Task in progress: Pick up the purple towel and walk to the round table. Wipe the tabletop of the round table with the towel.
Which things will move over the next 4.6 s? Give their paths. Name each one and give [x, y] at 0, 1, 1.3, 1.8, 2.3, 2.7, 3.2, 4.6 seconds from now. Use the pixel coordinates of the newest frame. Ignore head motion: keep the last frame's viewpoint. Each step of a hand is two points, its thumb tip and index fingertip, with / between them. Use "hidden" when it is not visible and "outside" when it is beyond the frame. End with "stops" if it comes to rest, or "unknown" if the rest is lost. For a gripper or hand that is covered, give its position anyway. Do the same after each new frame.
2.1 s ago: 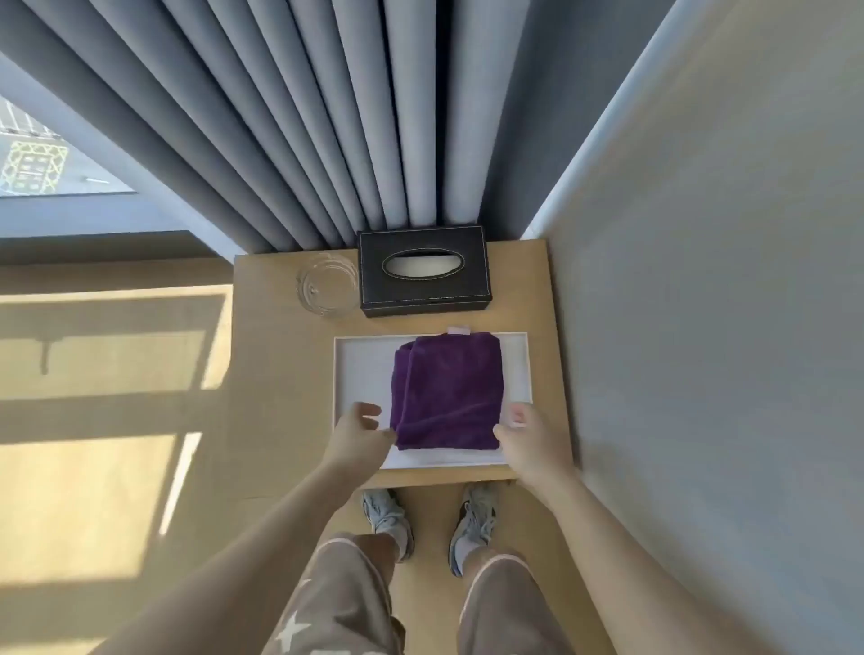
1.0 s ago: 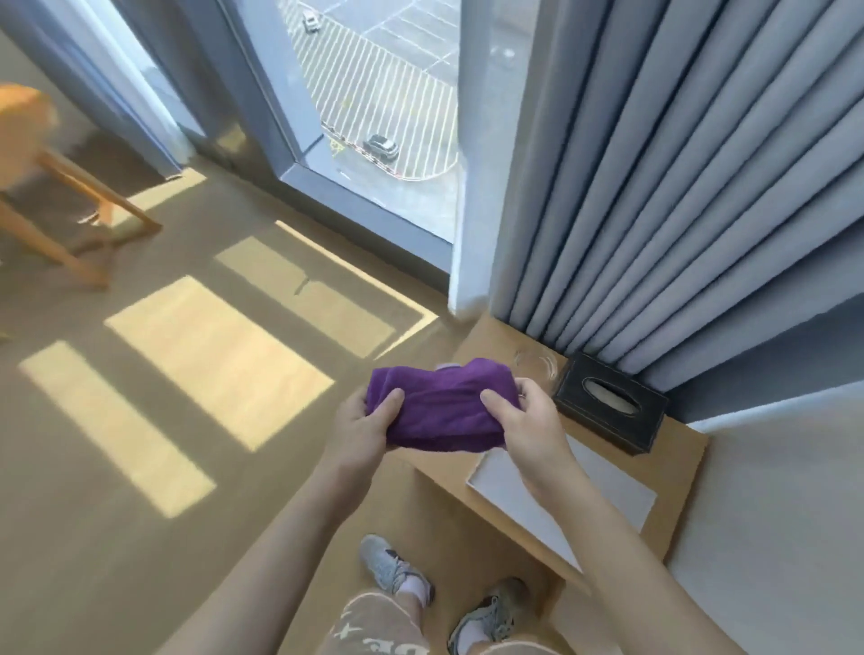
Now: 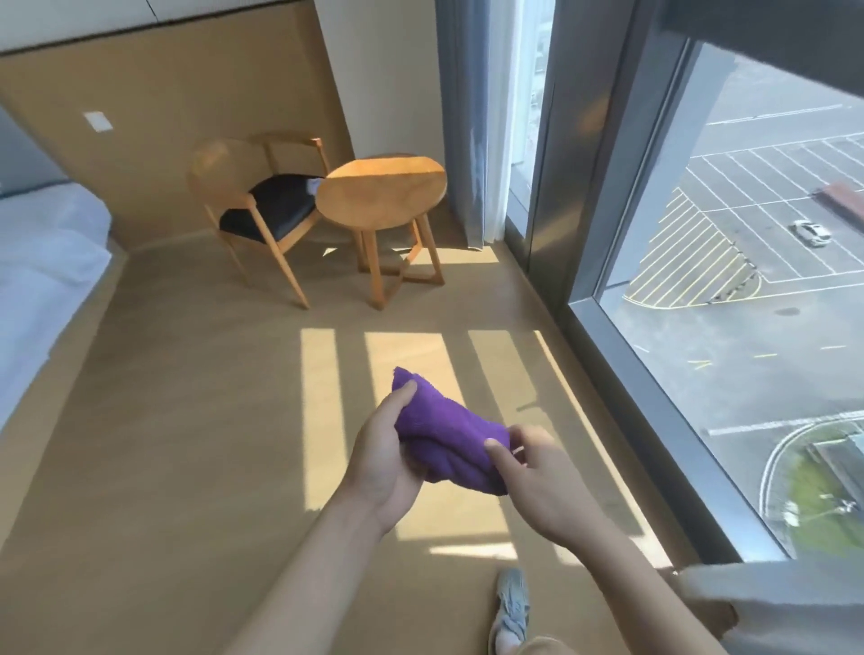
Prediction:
purple towel: [451, 436] [420, 178] [424, 160] [417, 121] [397, 119] [398, 115] [410, 126] [419, 180]
left hand: [418, 380]/[439, 401] [394, 152]/[398, 156] [385, 158]/[388, 157] [400, 112]/[401, 101] [387, 116]/[386, 118] [396, 112]/[392, 120] [400, 130]/[401, 130] [394, 189]/[394, 179]
right hand: [491, 437]/[496, 452] [435, 158]/[429, 167] [450, 123]/[446, 139] [414, 110]/[413, 116] [400, 116]/[407, 118] [407, 103]/[411, 104] [411, 125]/[416, 123] [415, 184]/[411, 178]

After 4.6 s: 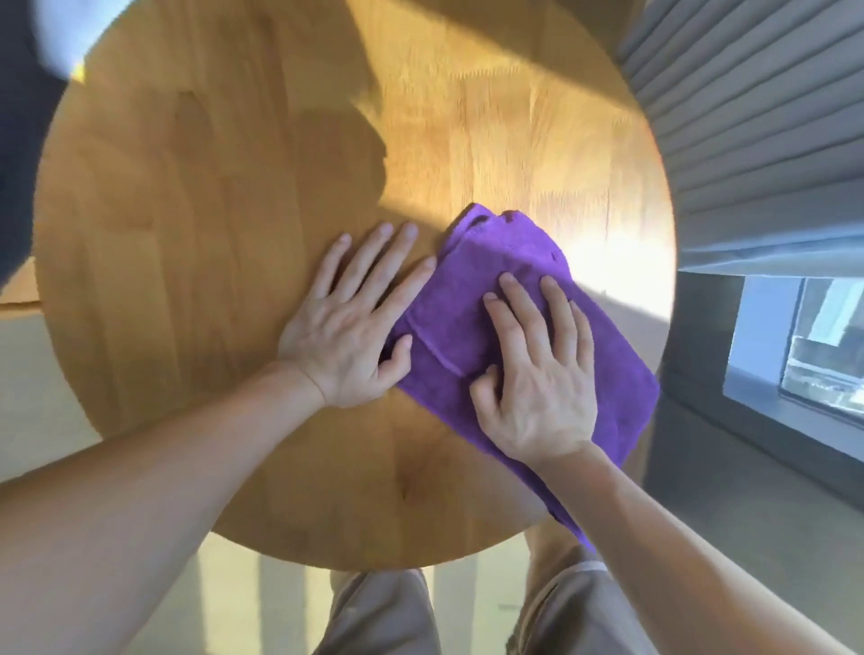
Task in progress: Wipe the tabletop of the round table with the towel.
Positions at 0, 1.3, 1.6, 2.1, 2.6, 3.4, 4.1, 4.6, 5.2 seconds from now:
purple towel: [520, 354] [530, 389] [473, 410] [514, 370] [540, 365] [520, 364] [498, 379] [514, 385] [501, 405]
left hand: [403, 331]/[423, 251] [396, 324]/[420, 248] [390, 326]/[406, 248] [390, 326]/[412, 251] [392, 325]/[417, 246] [390, 326]/[408, 261] [389, 325]/[418, 247] stops
right hand: [493, 363]/[497, 296] [512, 346]/[554, 299] [431, 375]/[456, 311] [491, 326]/[545, 266] [538, 331]/[571, 277] [525, 325]/[560, 282] [525, 348]/[583, 327] [554, 336]/[605, 314] [524, 371]/[586, 315]

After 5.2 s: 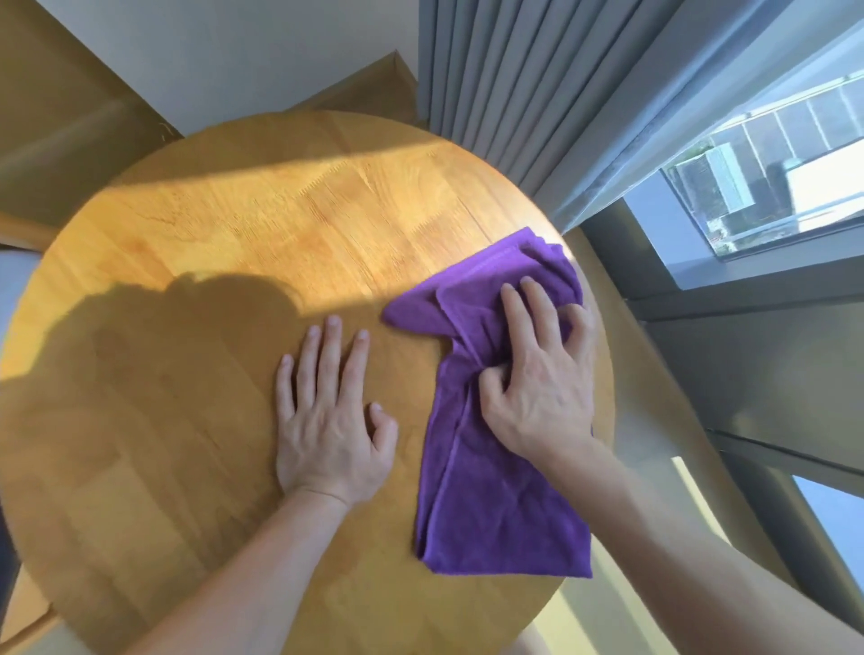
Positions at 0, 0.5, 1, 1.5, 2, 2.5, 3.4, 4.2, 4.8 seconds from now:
purple towel: [502, 405] [508, 431] [475, 422] [502, 353] [517, 366] [466, 393] [463, 319] [434, 338] [444, 296]
left hand: [371, 408]/[351, 328] [371, 406]/[352, 327] [371, 410]/[351, 355] [373, 406]/[354, 327] [372, 403]/[351, 327] [370, 410]/[351, 353] [370, 408]/[350, 331] [373, 412]/[353, 335] [376, 413]/[356, 328]
right hand: [499, 365]/[513, 292] [508, 390]/[501, 336] [448, 396]/[437, 327] [486, 316]/[488, 254] [511, 331]/[483, 269] [483, 374]/[442, 312] [454, 284]/[449, 216] [423, 318]/[388, 254] [416, 263]/[403, 209]

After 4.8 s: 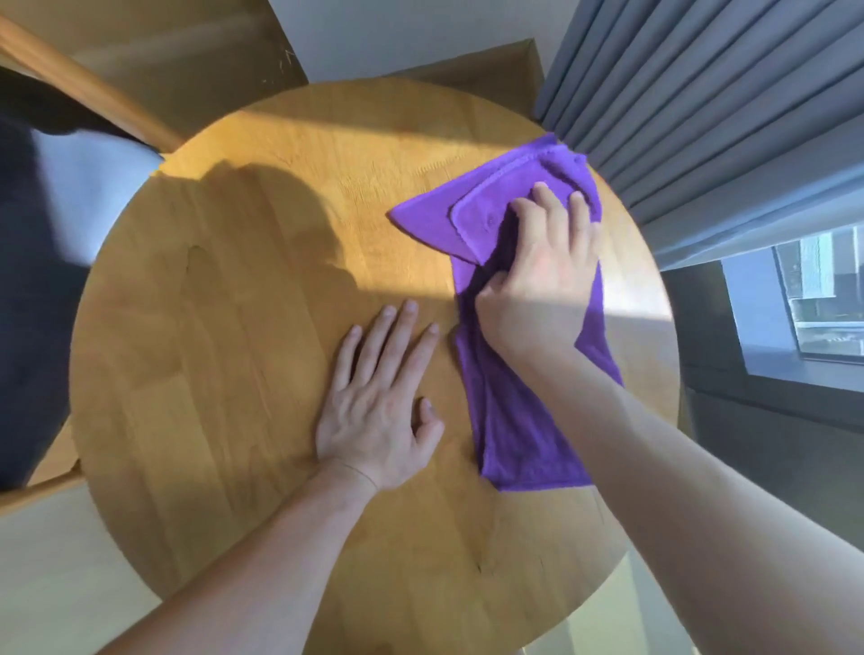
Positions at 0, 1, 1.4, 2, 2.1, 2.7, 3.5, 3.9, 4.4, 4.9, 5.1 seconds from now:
purple towel: [527, 317] [537, 373] [497, 382] [502, 404] [505, 426] [511, 429] [569, 480] [486, 495] [484, 499] [542, 503] [490, 482]
left hand: [421, 406]/[428, 319] [421, 403]/[423, 330] [420, 401]/[424, 324] [418, 402]/[424, 321] [418, 402]/[420, 330] [418, 407]/[427, 327] [471, 380]/[522, 315] [469, 384]/[497, 331] [467, 385]/[505, 326] [470, 386]/[522, 318] [469, 388]/[503, 326]
right hand: [512, 277]/[514, 217] [555, 338]/[512, 285] [494, 363]/[490, 288] [496, 389]/[513, 309] [516, 412]/[504, 333] [519, 415]/[549, 339] [610, 476]/[636, 404] [496, 479]/[527, 406] [475, 469]/[536, 410] [547, 458]/[628, 436] [483, 449]/[531, 387]

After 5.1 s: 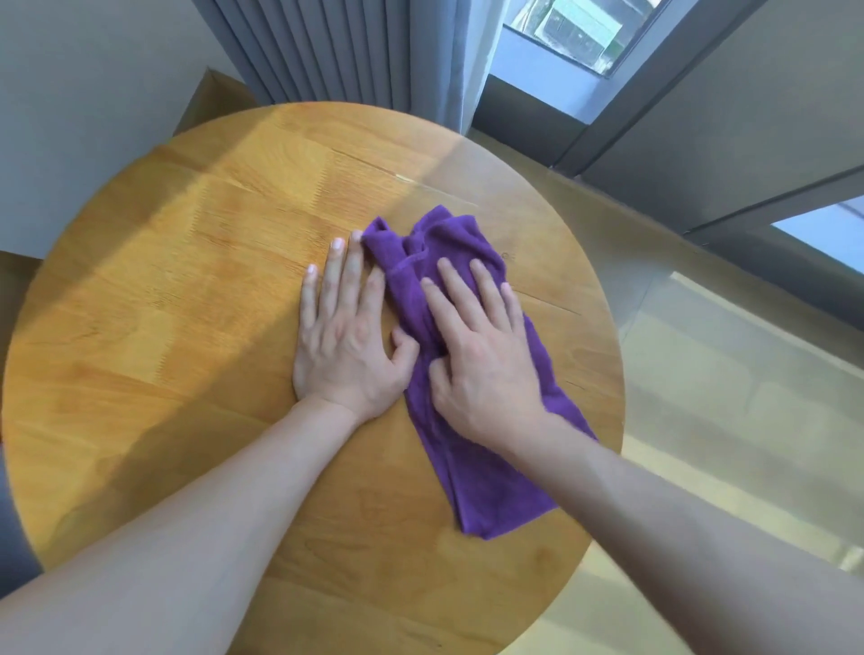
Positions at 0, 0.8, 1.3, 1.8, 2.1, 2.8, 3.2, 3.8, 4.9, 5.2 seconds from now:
purple towel: [473, 371] [536, 356] [543, 392] [553, 412] [529, 423] [520, 433] [544, 396] [538, 406] [546, 457] [501, 513]
left hand: [394, 331]/[370, 268] [391, 325]/[390, 252] [436, 375]/[399, 293] [437, 375]/[401, 296] [440, 377]/[402, 297] [452, 399]/[450, 331] [447, 399]/[449, 318] [446, 400]/[444, 318] [441, 480]/[434, 390] [439, 473]/[429, 399]
right hand: [442, 356]/[430, 284] [544, 331]/[541, 261] [566, 365]/[575, 294] [578, 390]/[538, 329] [517, 416]/[541, 336] [528, 419]/[524, 338] [549, 383]/[587, 311] [546, 395]/[561, 325] [580, 445]/[572, 374] [514, 510]/[507, 425]

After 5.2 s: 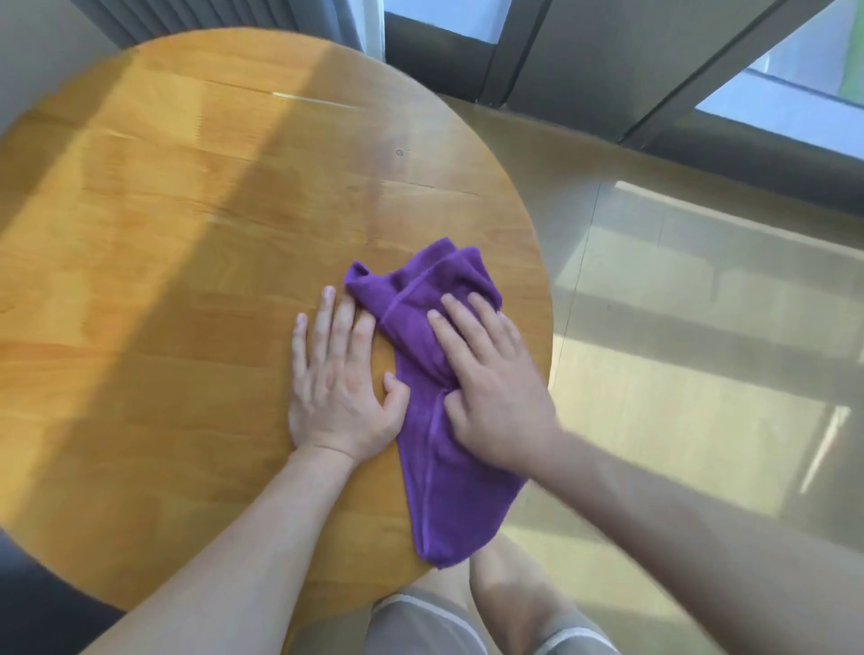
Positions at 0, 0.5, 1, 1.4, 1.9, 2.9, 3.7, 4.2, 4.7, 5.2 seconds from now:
purple towel: [448, 398] [478, 358] [486, 319] [466, 362] [443, 421] [467, 366] [445, 419] [447, 443] [466, 380] [480, 369]
right hand: [460, 392]/[439, 318] [477, 346]/[488, 272] [495, 314]/[489, 246] [490, 349]/[464, 290] [467, 413]/[464, 351] [476, 369]/[499, 311] [465, 426]/[481, 361] [458, 455]/[480, 381] [481, 373]/[511, 308] [502, 344]/[537, 281]

